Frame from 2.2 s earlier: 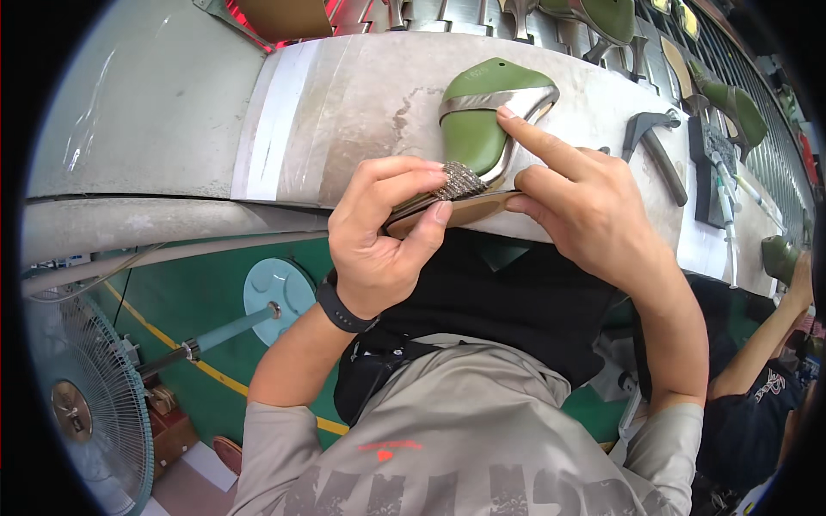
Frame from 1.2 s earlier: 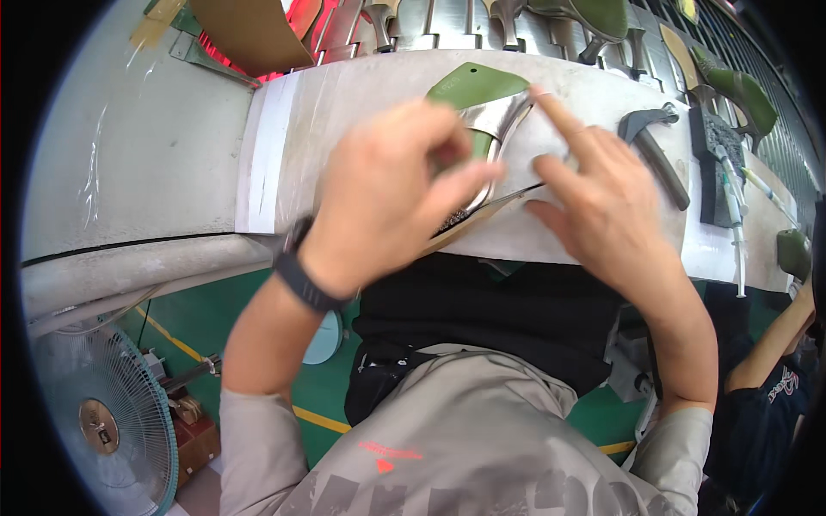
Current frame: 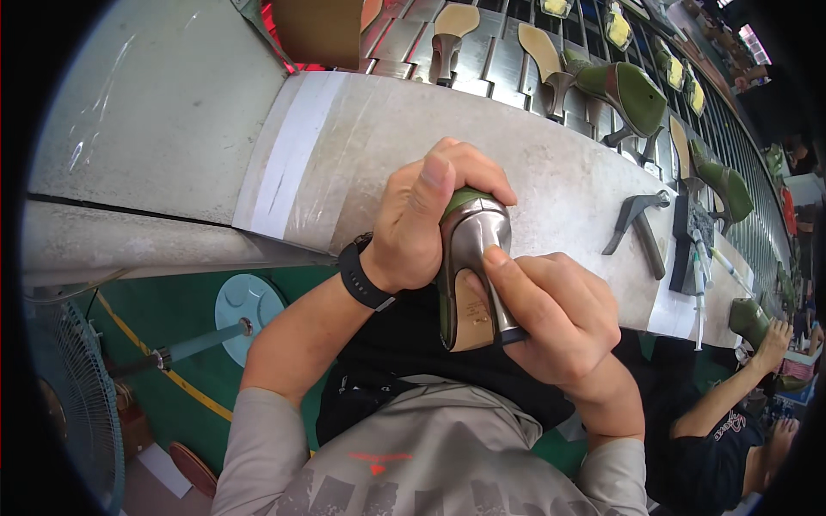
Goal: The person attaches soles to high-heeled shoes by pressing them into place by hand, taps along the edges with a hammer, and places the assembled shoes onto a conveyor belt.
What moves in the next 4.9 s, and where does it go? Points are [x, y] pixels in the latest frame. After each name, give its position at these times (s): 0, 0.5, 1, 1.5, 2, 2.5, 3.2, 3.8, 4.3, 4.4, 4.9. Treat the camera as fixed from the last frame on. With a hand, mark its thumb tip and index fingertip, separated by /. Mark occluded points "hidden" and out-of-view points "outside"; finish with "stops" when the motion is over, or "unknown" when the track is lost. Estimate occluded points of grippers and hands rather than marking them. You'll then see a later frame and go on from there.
silver high-heeled shoe on green last: [472, 268] [487, 247] [502, 238] [512, 227] [512, 232] [512, 234] [520, 232] [481, 203] [495, 233] [495, 233] [499, 224]
left hand: [428, 151]/[502, 200] [444, 92]/[512, 157] [519, 101]/[533, 144] [508, 91]/[551, 135] [529, 96]/[545, 137] [539, 93]/[543, 139] [524, 90]/[541, 133] [480, 177]/[452, 123] [462, 282]/[484, 224] [461, 283]/[483, 225] [474, 288]/[495, 223]
right hand: [488, 272]/[495, 243] [491, 214]/[511, 182] [504, 178]/[530, 153] [518, 194]/[547, 238] [514, 200]/[551, 227] [508, 208]/[543, 228] [529, 199]/[541, 184] [486, 230]/[511, 180] [488, 269]/[506, 190] [489, 269]/[504, 190] [497, 260]/[514, 248]

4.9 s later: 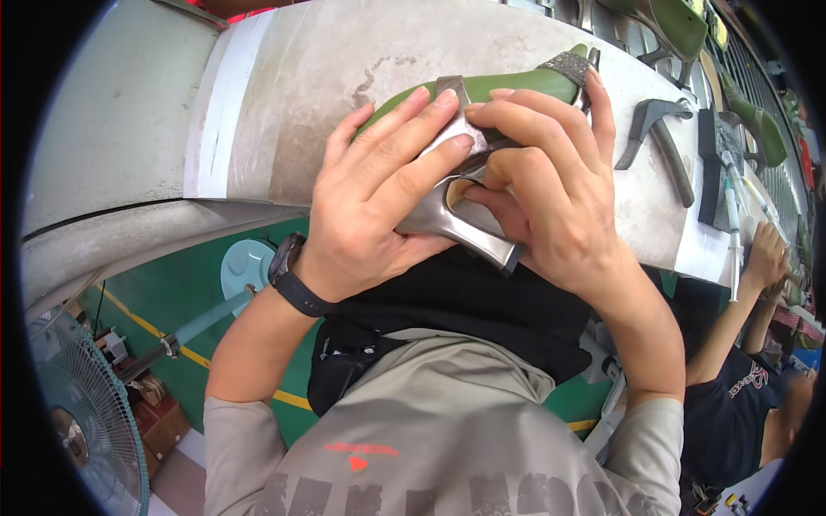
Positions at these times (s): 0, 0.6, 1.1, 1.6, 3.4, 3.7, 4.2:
silver high-heeled shoe on green last: [475, 132] [486, 269] [488, 330] [473, 349] [493, 323] [496, 322] [503, 320]
left hand: [456, 220]/[466, 129] [454, 343]/[421, 231] [496, 339]/[487, 299] [478, 351]/[477, 315] [472, 384]/[482, 304] [482, 376]/[486, 311] [498, 374]/[488, 301]
right hand: [481, 181]/[498, 161] [489, 346]/[460, 308] [590, 458]/[501, 429] [567, 458]/[528, 465] [485, 398]/[471, 339] [498, 386]/[479, 334] [500, 379]/[487, 332]

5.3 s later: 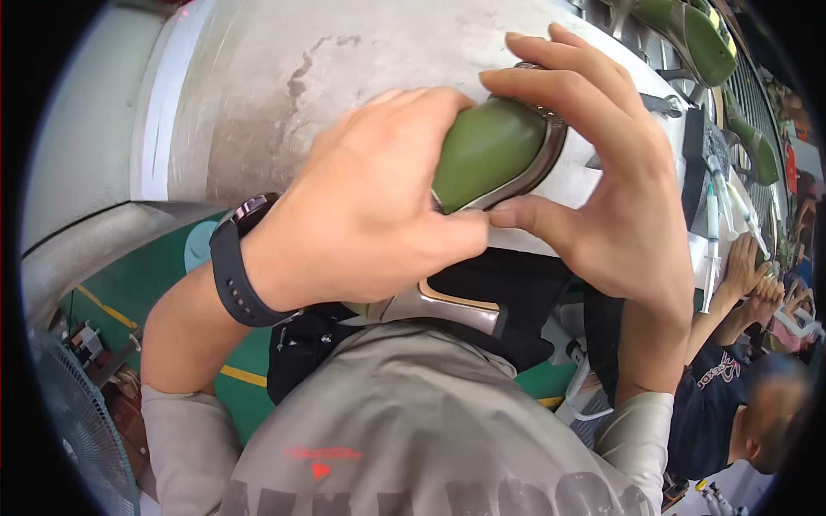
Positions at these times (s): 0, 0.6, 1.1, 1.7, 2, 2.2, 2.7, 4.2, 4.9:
silver high-heeled shoe on green last: [465, 187] [471, 176] [485, 178] [490, 172] [487, 177] [489, 181] [490, 180] [464, 195] [488, 181]
dark cobbler's hammer: [658, 116] [614, 129] [670, 179] [674, 226] [674, 166] [666, 259] [547, 332] [473, 358] [653, 267]
left hand: [463, 211]/[469, 121] [504, 208]/[552, 65] [498, 217]/[561, 75] [502, 238]/[565, 82] [503, 231]/[563, 80] [509, 229]/[566, 79] [500, 216]/[565, 74] [507, 161]/[505, 121] [533, 225]/[551, 103]
right hand: [497, 220]/[504, 76] [635, 143]/[646, 95] [664, 139]/[631, 118] [664, 175]/[638, 156] [670, 105]/[643, 96] [628, 234]/[638, 178] [501, 287]/[549, 244] [445, 279]/[473, 242] [632, 230]/[644, 184]

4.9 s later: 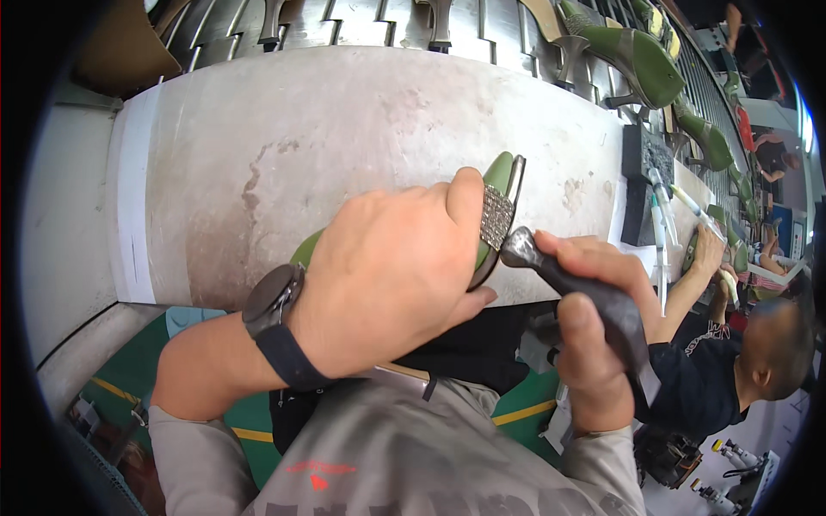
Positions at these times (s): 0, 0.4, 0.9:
silver high-heeled shoe on green last: [426, 264] [426, 262] [418, 203]
dark cobbler's hammer: [591, 303] [605, 242] [572, 182]
left hand: [473, 291]/[473, 180] [467, 298]/[472, 178] [467, 234]/[447, 76]
right hand: [554, 296]/[566, 247] [577, 242]/[570, 213] [562, 135]/[539, 133]

